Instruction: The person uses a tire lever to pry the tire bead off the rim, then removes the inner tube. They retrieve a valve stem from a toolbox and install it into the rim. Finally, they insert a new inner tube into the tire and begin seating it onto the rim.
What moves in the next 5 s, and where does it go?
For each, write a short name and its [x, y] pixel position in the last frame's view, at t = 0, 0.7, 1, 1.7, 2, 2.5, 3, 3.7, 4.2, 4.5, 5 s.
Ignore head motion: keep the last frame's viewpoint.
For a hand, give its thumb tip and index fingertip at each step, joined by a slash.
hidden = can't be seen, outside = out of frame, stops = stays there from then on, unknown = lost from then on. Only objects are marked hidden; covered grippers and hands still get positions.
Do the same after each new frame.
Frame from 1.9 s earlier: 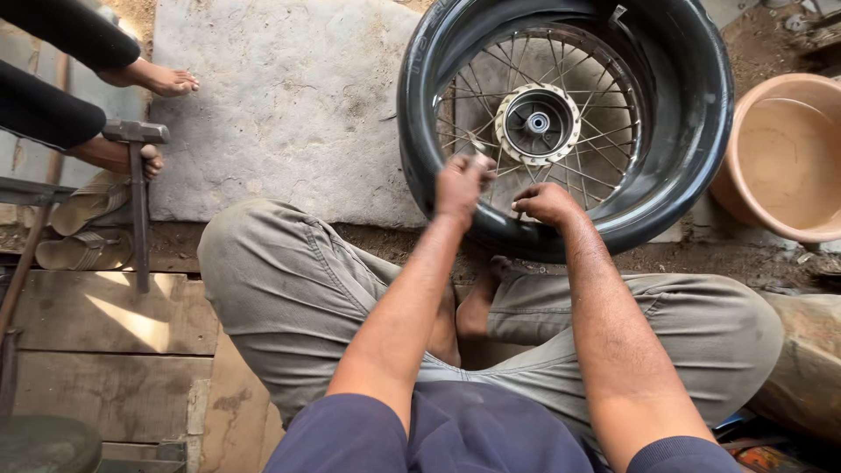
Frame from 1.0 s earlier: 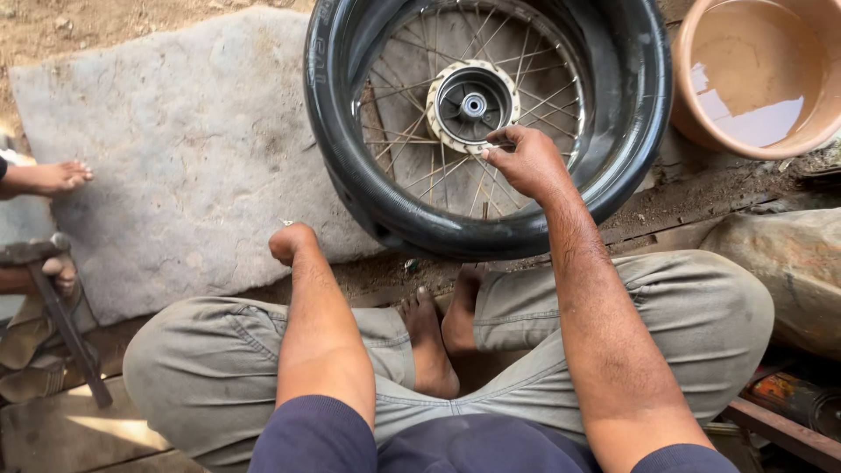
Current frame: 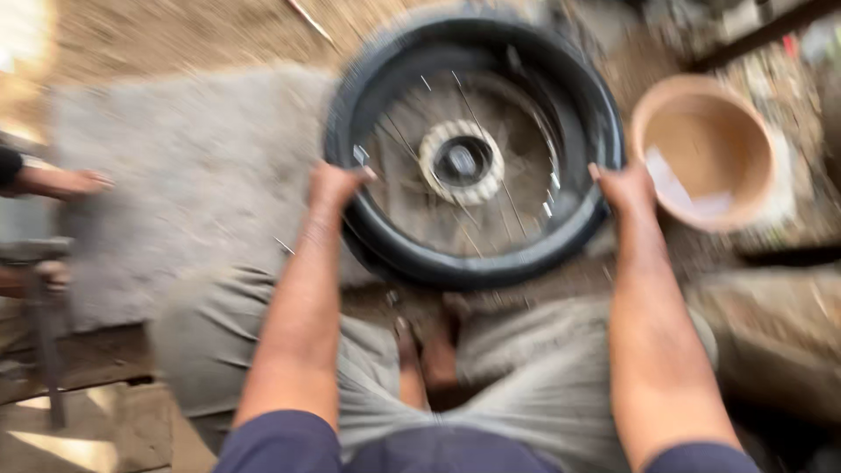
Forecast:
black inner tube: [467, 268] [461, 270] [460, 263] [461, 267] [456, 267] [460, 263] [454, 265] [456, 267] [454, 265] [457, 248] [451, 239]
black rubber liner strip: [381, 99] [381, 99] [381, 99] [381, 99] [381, 99] [375, 245] [359, 239] [363, 243] [366, 242] [371, 240] [368, 230]
left hand: [373, 175]/[337, 173] [354, 158]/[321, 148] [348, 147]/[316, 128] [369, 177]/[327, 168] [409, 201]/[384, 186] [440, 284]/[433, 264] [430, 247]/[408, 235] [414, 262]/[395, 254] [421, 277]/[410, 267] [426, 280]/[417, 267] [425, 264]/[428, 267]
right hand: [593, 171]/[626, 168] [593, 166]/[610, 144] [608, 156]/[629, 133] [538, 187]/[551, 169] [484, 265]/[477, 239] [484, 270]/[473, 248] [481, 268]/[475, 248] [484, 272]/[478, 256] [479, 268]/[473, 251] [483, 250]/[478, 235] [455, 241]/[457, 223]

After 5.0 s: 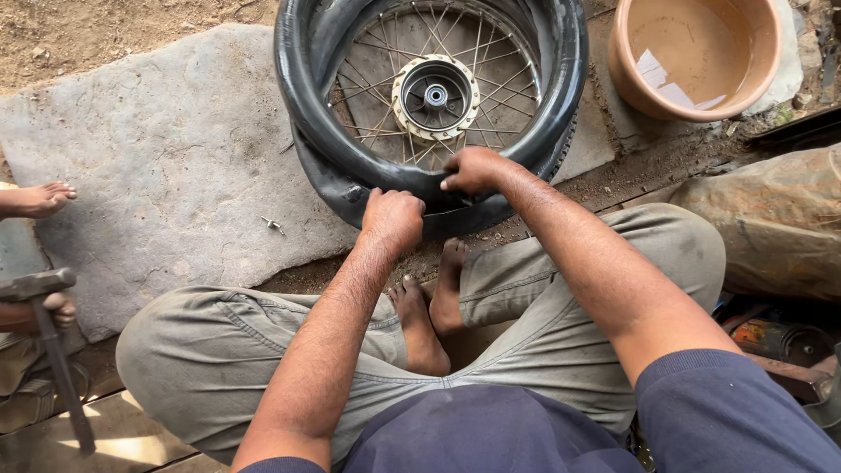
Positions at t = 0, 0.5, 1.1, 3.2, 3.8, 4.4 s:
black inner tube: [440, 187] [436, 193] [443, 220] [442, 173] [555, 106] [533, 112]
black rubber liner strip: [342, 194] [355, 211] [343, 205] [334, 147] [332, 188] [336, 182]
left hand: [410, 221]/[414, 222] [339, 186]/[316, 152] [275, 97]/[275, 96] outside [543, 130]/[535, 126] [520, 133]/[503, 132]
right hand: [441, 189]/[442, 169] [442, 186]/[454, 186] [449, 225]/[470, 219] outside [594, 47]/[602, 45] [579, 63]/[596, 52]

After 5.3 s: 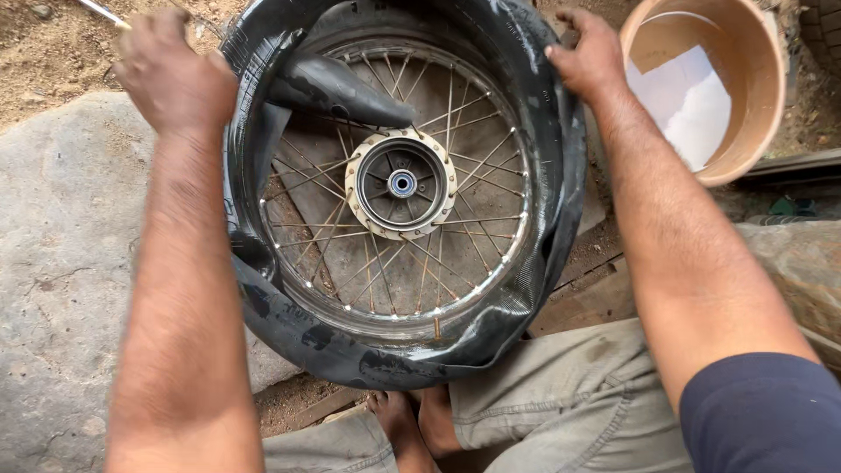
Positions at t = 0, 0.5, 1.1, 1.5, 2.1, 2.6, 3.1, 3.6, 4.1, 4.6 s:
spoked motorcycle wheel with tire: [401, 184] [401, 184] [401, 184] [399, 174] [400, 178] [400, 150] [391, 137] stops
black inner tube: [453, 342] [437, 350] [439, 349] [457, 330] [368, 329] [363, 307] [384, 316] [375, 313] [373, 320] [380, 308]
black rubber liner strip: [302, 342] [314, 363] [305, 360] [322, 341] [412, 347] [585, 197] [592, 144] [332, 333] [329, 329] [334, 349]
left hand: [218, 56]/[192, 20] [255, 36]/[231, 19] [263, 66]/[234, 30] [274, 108]/[216, 61] [257, 221]/[187, 236] [265, 267]/[231, 275] [264, 311]/[281, 297] [284, 305]/[267, 288] [299, 330]/[302, 320] [305, 359]/[311, 349]
right hand: [553, 55]/[565, 18] outside/[571, 24] [422, 65]/[440, 19] [402, 135]/[400, 104] [409, 253]/[406, 217] [388, 298]/[392, 273] [391, 241]/[397, 234] [365, 295]/[366, 286] [374, 314]/[364, 291] [380, 299]/[370, 279]

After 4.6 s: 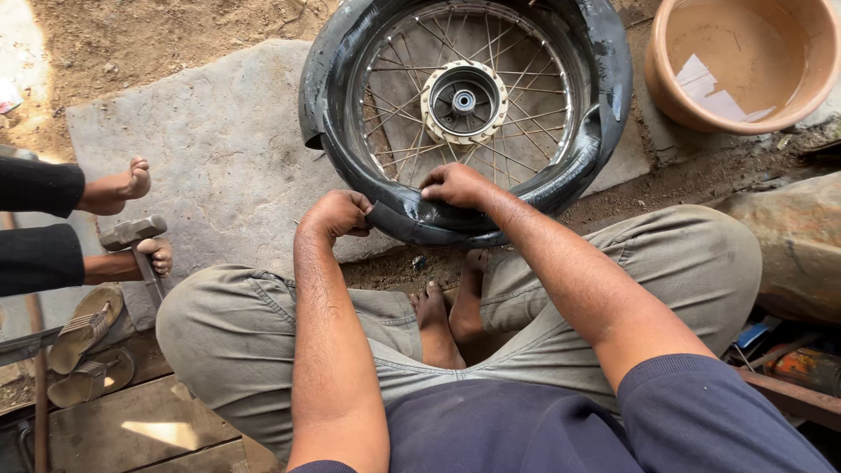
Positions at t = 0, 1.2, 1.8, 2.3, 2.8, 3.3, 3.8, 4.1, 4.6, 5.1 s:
black inner tube: [427, 210] [461, 198] [475, 197] [478, 196] [437, 209] [435, 204] [438, 209] [437, 208] [465, 215] [451, 208]
black rubber liner strip: [388, 221] [395, 198] [394, 201] [387, 203] [364, 185] [318, 111] [327, 95] [325, 89] [386, 189] [350, 152]
left hand: [366, 223]/[372, 214] [375, 199]/[370, 189] [366, 194]/[360, 186] [359, 192]/[352, 190] [381, 175]/[340, 194] [299, 122]/[276, 125] [328, 102]/[316, 119] [331, 112]/[323, 125] [440, 193]/[389, 219] [384, 166]/[335, 180]
right hand: [428, 198]/[424, 188] [484, 202]/[480, 184] [542, 172]/[534, 167] [564, 183]/[563, 172] [453, 201]/[451, 194] [444, 211]/[446, 177] [439, 219]/[439, 194] [442, 223]/[441, 192] [482, 166]/[497, 143] [502, 144]/[517, 124]

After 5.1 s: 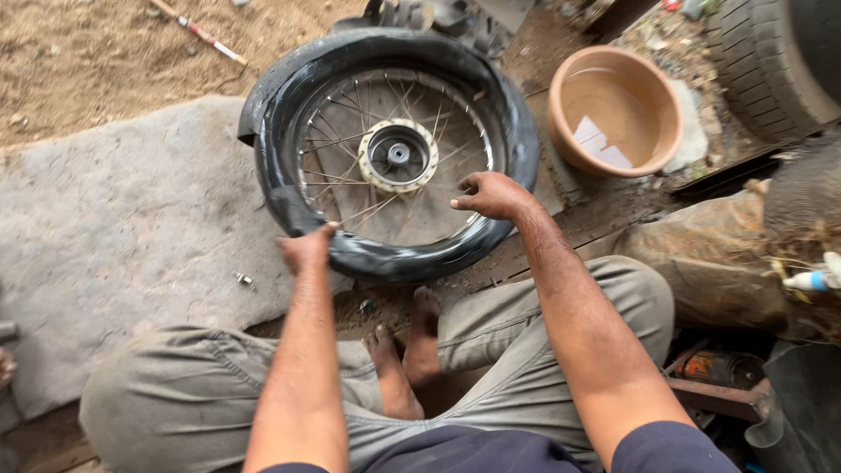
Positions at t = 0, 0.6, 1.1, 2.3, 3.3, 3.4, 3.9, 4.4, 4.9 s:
spoked motorcycle wheel with tire: [398, 155] [421, 170] [394, 160] [389, 181] [381, 150] stops
black inner tube: [401, 261] [408, 275] [408, 275] [408, 275] [406, 259] [412, 258] [430, 240] [425, 242] [419, 239]
black rubber liner strip: [296, 214] [312, 230] [312, 230] [312, 230] [354, 269] [358, 273] [357, 267] [355, 268] [346, 261]
left hand: [332, 225]/[278, 242] [376, 172]/[323, 169] [432, 182]/[404, 167] [333, 208]/[315, 182] [304, 197]/[230, 207] [299, 199]/[229, 200] [276, 171]/[225, 144] [276, 196]/[231, 169] [259, 173]/[227, 143]
right hand: [452, 205]/[462, 185] [667, 309]/[669, 301] [601, 416]/[598, 416] [576, 289]/[566, 296] [497, 119]/[517, 87] [491, 122]/[517, 84] [475, 117]/[519, 83] [474, 128]/[506, 86] [475, 140]/[498, 99]

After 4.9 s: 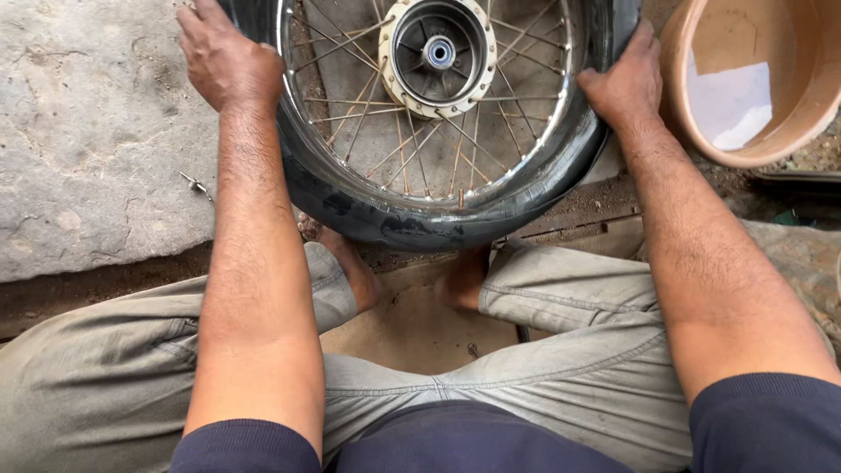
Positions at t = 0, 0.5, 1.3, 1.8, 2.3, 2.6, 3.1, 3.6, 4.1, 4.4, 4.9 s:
spoked motorcycle wheel with tire: [439, 54] [439, 54] [439, 54] [457, 72] [456, 70] [452, 79] stops
black inner tube: [460, 218] [457, 226] [451, 219] [439, 181] [435, 173] [433, 174] [432, 185] [399, 188] [398, 185] [399, 176] [384, 178]
black rubber liner strip: [355, 218] [349, 225] [355, 208] [336, 157] [325, 135] [324, 132] [331, 150] [325, 136] [321, 126] stops
left hand: [242, 55]/outside [263, 49]/[179, 10] [299, 101]/[221, 100] [438, 250]/[444, 224] [431, 249]/[435, 227] [438, 263]/[440, 221] [443, 274]/[435, 232] [441, 267]/[433, 236] [445, 267]/[436, 216] [443, 268]/[437, 215] [445, 243]/[432, 213]
right hand: [582, 78]/[646, 17] [502, 136]/[513, 90] [478, 223]/[465, 200] [470, 186]/[469, 159] [466, 189]/[472, 168] [465, 193]/[477, 173] [461, 197]/[455, 173] [459, 216]/[464, 200] [460, 204]/[468, 210] [465, 202]/[473, 194] [461, 257]/[464, 238]

